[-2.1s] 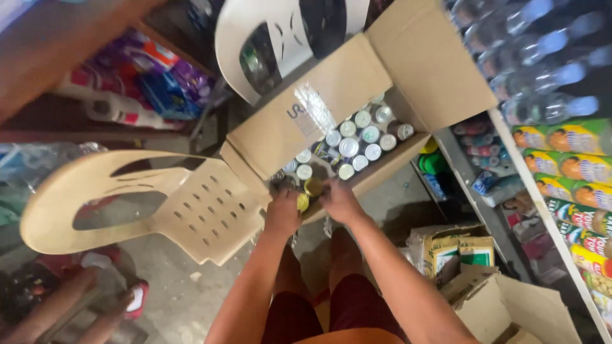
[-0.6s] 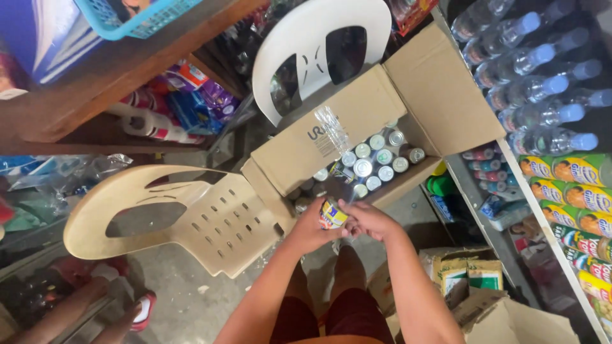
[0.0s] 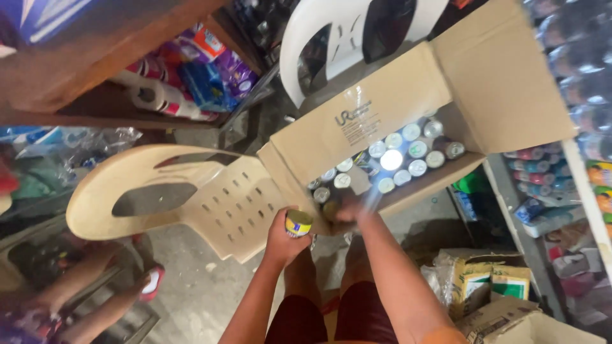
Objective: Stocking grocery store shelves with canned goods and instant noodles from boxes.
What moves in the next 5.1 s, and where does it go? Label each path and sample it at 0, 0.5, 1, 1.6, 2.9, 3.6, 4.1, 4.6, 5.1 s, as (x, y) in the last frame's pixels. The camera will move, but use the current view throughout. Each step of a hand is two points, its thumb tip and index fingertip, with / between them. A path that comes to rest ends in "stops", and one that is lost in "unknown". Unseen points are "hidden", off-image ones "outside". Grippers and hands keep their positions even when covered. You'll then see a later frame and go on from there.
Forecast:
stack of Reno liver spread cans: (298, 224) (310, 213) (306, 221) (305, 228) outside outside hidden hidden hidden
small Reno liver spread can: hidden (338, 210) (329, 197) (357, 221) outside hidden hidden hidden hidden
left hand: (311, 233)/(298, 206) (319, 229)/(308, 202) (320, 235)/(306, 207) (321, 239)/(307, 209) outside outside unknown
right hand: (332, 219)/(336, 193) (322, 205)/(328, 193) (325, 204)/(334, 190) (352, 209)/(353, 201) outside unknown

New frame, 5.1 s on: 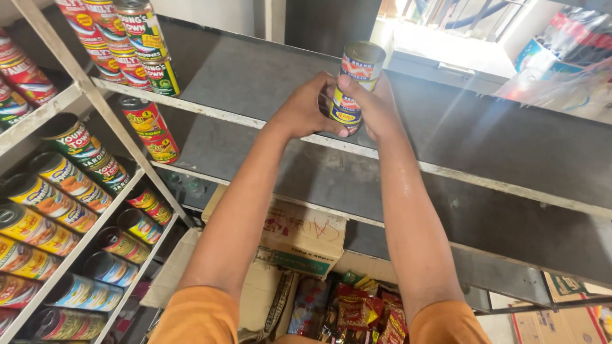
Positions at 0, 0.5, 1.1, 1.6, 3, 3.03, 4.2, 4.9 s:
stack of Reno liver spread cans: (352, 98) (351, 98) (350, 96) (348, 98) (347, 97) (347, 98) (337, 89) (344, 98)
small Reno liver spread can: (362, 59) (360, 62) (359, 57) (357, 60) (357, 59) (357, 60) (377, 105) hidden
left hand: (343, 136)/(339, 88) (339, 134)/(335, 99) (340, 126)/(341, 101) (340, 126)/(338, 102) (334, 122)/(335, 82) (334, 118)/(336, 79) (342, 96)/(342, 78) (336, 138)/(341, 89)
right hand: (343, 78)/(346, 67) (387, 69)/(386, 62) (350, 102)/(351, 81) (337, 105)/(353, 88) (336, 124)/(341, 89) (335, 125)/(339, 89) (363, 107)/(391, 94) (339, 105)/(350, 77)

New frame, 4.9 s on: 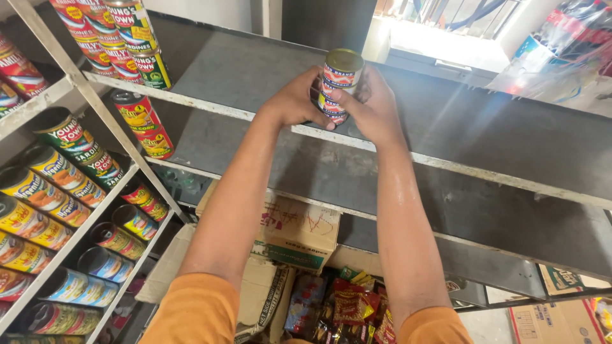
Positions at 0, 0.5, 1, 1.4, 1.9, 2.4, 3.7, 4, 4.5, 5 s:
left hand: (331, 127)/(336, 78) (325, 122)/(330, 90) (325, 122)/(322, 93) (326, 125)/(319, 96) (330, 115)/(322, 97) (331, 115)/(325, 98) (326, 115)/(319, 101) stops
right hand: (334, 93)/(344, 65) (333, 101)/(344, 66) (330, 102)/(343, 68) (329, 99)/(343, 68) (333, 90)/(338, 69) (333, 94)/(345, 62) (333, 93)/(338, 68) (329, 92)/(338, 67) (327, 93)/(337, 73) (325, 94)/(338, 77)

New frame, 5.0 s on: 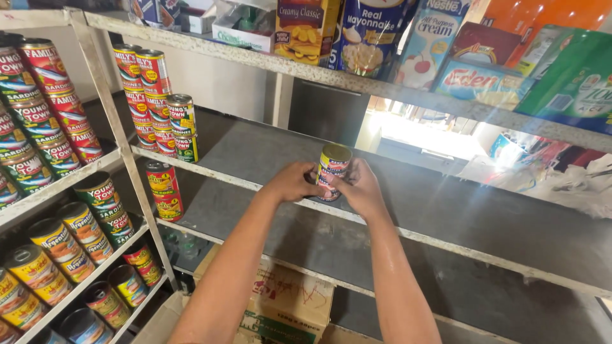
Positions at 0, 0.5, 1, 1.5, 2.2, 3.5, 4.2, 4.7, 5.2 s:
stack of Reno liver spread cans: (332, 172) (331, 173) (330, 175) (331, 176) (338, 170) (336, 187) (335, 183) (338, 178) (318, 168)
small Reno liver spread can: hidden hidden hidden hidden (363, 176) (344, 155) (344, 152) (344, 149) (324, 142)
left hand: (329, 197)/(325, 181) (330, 196)/(324, 174) (333, 190)/(330, 165) (333, 190)/(330, 162) (334, 190)/(321, 150) (341, 193)/(331, 162) (341, 195)/(330, 163) (335, 188)/(327, 168) (314, 180)/(311, 166)
right hand: (330, 178)/(340, 166) (335, 173)/(343, 155) (339, 169)/(345, 150) (336, 171)/(350, 154) (378, 183)/(390, 165) (348, 162)/(354, 139) (346, 162)/(353, 137) (341, 199)/(341, 176) (320, 193)/(322, 172)

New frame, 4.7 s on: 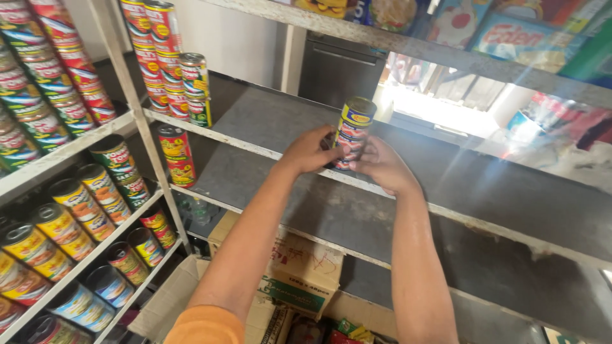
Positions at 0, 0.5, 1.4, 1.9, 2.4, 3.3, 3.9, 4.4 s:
stack of Reno liver spread cans: (351, 141) (330, 131) (224, 102) (220, 96) (223, 94) (228, 100) (229, 101) (223, 100)
small Reno liver spread can: (359, 112) (337, 104) (231, 77) (228, 72) (232, 72) (234, 74) (235, 76) (226, 74)
left hand: (347, 153)/(339, 133) (326, 144)/(322, 130) (220, 125)/(214, 107) (218, 128)/(210, 106) (217, 127)/(212, 108) (222, 139)/(215, 108) (226, 143)/(215, 110) (217, 149)/(204, 125)
right hand: (352, 165)/(353, 142) (331, 158)/(333, 137) (237, 130)/(244, 112) (236, 126)/(242, 110) (238, 126)/(244, 109) (242, 127)/(249, 112) (243, 115)/(253, 113) (252, 129)/(251, 132)

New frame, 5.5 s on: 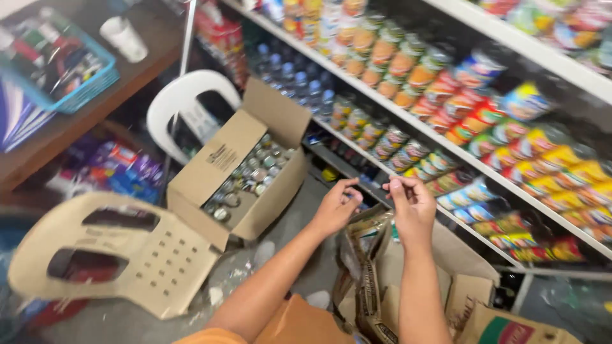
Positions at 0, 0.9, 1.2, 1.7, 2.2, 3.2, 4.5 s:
black Family's sardines can: hidden hidden hidden (260, 211) (267, 191) (379, 181) outside
black Family's sardines can: hidden hidden hidden hidden hidden (346, 206) outside
left hand: (360, 196)/(358, 181) (237, 237)/(236, 225) (237, 227)/(235, 222) (241, 218)/(245, 208) (267, 214)/(269, 209) (342, 195)/(358, 203) outside
right hand: (396, 182)/(394, 179) (246, 231)/(248, 215) (239, 228)/(243, 217) (253, 215)/(261, 208) (275, 183)/(270, 179) (397, 183)/(382, 167) outside

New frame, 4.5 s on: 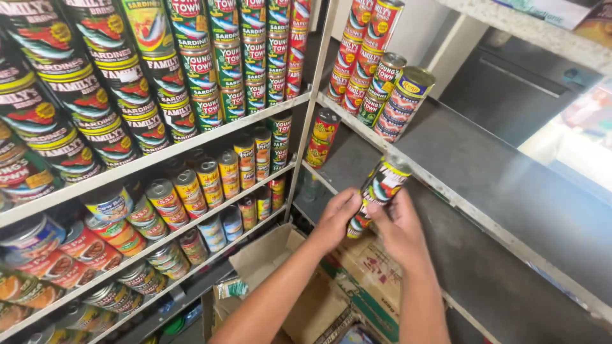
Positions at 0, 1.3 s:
black Family's sardines can: (387, 180) (442, 101)
black Family's sardines can: (363, 216) (419, 131)
left hand: (359, 198)/(365, 201) (400, 160)/(400, 137)
right hand: (369, 204)/(373, 185) (418, 124)/(428, 114)

